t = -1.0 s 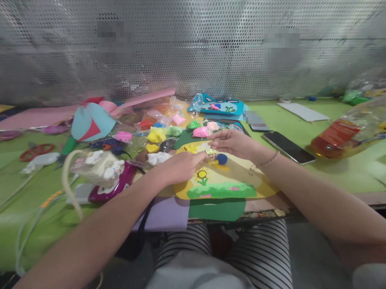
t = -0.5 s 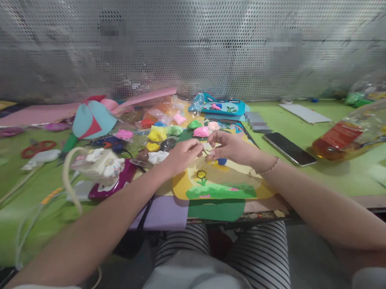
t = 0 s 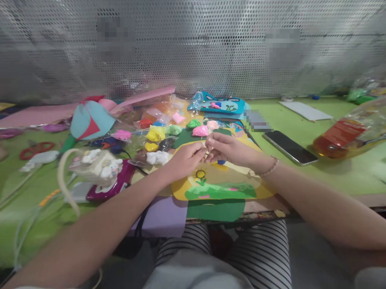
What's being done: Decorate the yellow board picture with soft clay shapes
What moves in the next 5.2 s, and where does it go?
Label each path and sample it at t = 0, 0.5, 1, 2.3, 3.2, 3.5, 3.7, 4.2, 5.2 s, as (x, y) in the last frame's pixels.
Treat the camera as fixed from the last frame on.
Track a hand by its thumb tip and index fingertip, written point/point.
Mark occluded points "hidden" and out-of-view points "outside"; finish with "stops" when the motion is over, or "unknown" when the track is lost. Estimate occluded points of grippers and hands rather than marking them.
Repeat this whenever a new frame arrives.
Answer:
small white clay piece: (206, 148) (203, 143) (203, 143) hidden (193, 138) stops
left hand: (206, 150)/(202, 160) (202, 142)/(197, 154) (201, 139)/(199, 154) (182, 147)/(184, 149) (188, 137)/(191, 145) (191, 137)/(193, 145) (192, 137)/(195, 146) (190, 134)/(192, 143) (190, 131)/(186, 150)
right hand: (206, 142)/(209, 147) (203, 148)/(209, 158) (204, 147)/(211, 157) (204, 151)/(205, 153) (197, 142)/(201, 147) (197, 138)/(201, 148) (196, 137)/(202, 151) (193, 138)/(198, 149) (193, 131)/(196, 150)

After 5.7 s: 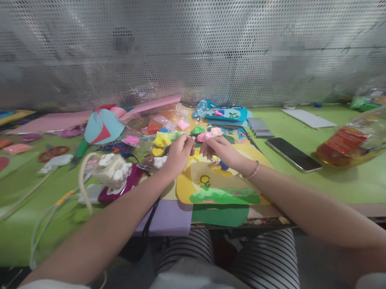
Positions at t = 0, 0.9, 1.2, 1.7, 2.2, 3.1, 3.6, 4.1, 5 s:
small white clay piece: (199, 142) (198, 144) (204, 143) (198, 151) (197, 143) (198, 143) (203, 144) (198, 151) (200, 146)
left hand: (194, 137)/(193, 147) (198, 138)/(195, 157) (186, 132)/(193, 152) (183, 129)/(191, 150) (194, 135)/(195, 152) (195, 142)/(193, 154) (190, 136)/(192, 148) (187, 133)/(191, 146) (187, 134)/(190, 146)
right hand: (201, 135)/(202, 154) (197, 149)/(203, 157) (198, 140)/(207, 157) (193, 153)/(200, 152) (194, 144)/(200, 156) (198, 141)/(203, 153) (197, 139)/(205, 155) (195, 151)/(200, 153) (198, 142)/(200, 154)

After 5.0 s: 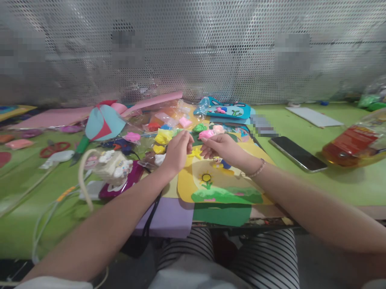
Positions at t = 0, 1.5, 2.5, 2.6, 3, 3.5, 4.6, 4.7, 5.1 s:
left hand: (189, 131)/(192, 144) (189, 131)/(192, 145) (186, 130)/(190, 143) (187, 130)/(191, 143) (189, 133)/(192, 144) (189, 159)/(197, 154) stops
right hand: (200, 139)/(202, 152) (200, 144)/(203, 152) (205, 153)/(202, 153) stops

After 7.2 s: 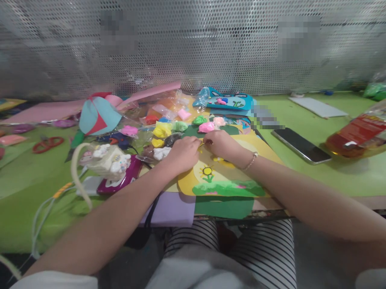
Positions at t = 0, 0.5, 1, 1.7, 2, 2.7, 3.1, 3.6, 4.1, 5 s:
black clay in clear wrapper: (172, 140) (172, 140) (172, 140) (172, 140) (172, 140) (172, 140) (179, 138) (188, 135) (198, 133) (198, 136)
left hand: (195, 150)/(200, 145) (196, 150)/(200, 148) (195, 150)/(200, 148) (193, 149)/(200, 146) (192, 148)/(197, 146) (192, 150)/(199, 147) (185, 145)/(192, 142) (176, 143)/(178, 136) (189, 142)/(199, 131) (190, 139)/(200, 132)
right hand: (209, 143)/(205, 146) (208, 143)/(205, 145) (207, 141)/(206, 144) (208, 144)/(201, 143) (208, 144)/(201, 143) (210, 144)/(204, 149) (214, 141)/(204, 143) (215, 138)/(207, 140) (209, 129)/(207, 132) (207, 132)/(206, 137)

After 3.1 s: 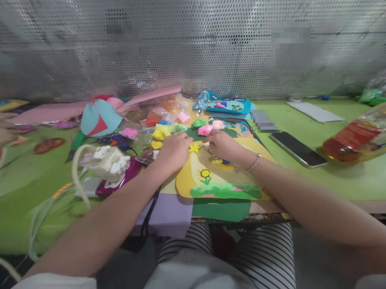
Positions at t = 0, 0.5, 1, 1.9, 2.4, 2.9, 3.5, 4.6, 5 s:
black clay in clear wrapper: (178, 141) (187, 138) (197, 136) (196, 139) (198, 140) (186, 133) hidden hidden (173, 144)
small white clay piece: (207, 144) (208, 143) hidden hidden hidden hidden hidden hidden (211, 121)
small black clay piece: hidden hidden hidden hidden hidden (208, 127) (205, 136) (202, 137) hidden
left hand: (184, 147)/(191, 144) (175, 146)/(178, 139) (188, 144)/(198, 134) (189, 142)/(199, 135) (190, 145)/(197, 140) (180, 141)/(187, 131) (179, 147)/(182, 138) (191, 144)/(198, 141) (207, 162)/(215, 160)
right hand: (212, 144)/(203, 145) (214, 141)/(206, 143) (208, 132)/(205, 135) (206, 135)/(205, 140) (209, 133)/(209, 140) (207, 132)/(206, 130) (206, 137)/(204, 136) (204, 141)/(204, 138) (208, 138)/(206, 133)

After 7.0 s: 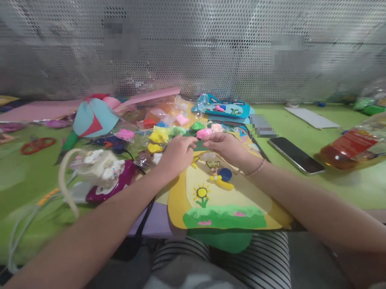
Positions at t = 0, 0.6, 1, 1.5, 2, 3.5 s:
small black clay piece: (200, 141) (202, 141) (194, 151) (182, 152) (184, 154) (192, 157)
left hand: (187, 148)/(199, 142) (190, 149)/(202, 141) (184, 132)/(210, 138) (175, 129)/(201, 129) (175, 124)/(203, 128) (168, 126)/(201, 124)
right hand: (202, 146)/(202, 141) (206, 143)/(204, 137) (203, 152)/(194, 149) (201, 166)/(182, 157) (205, 187)/(183, 156) (220, 187)/(192, 155)

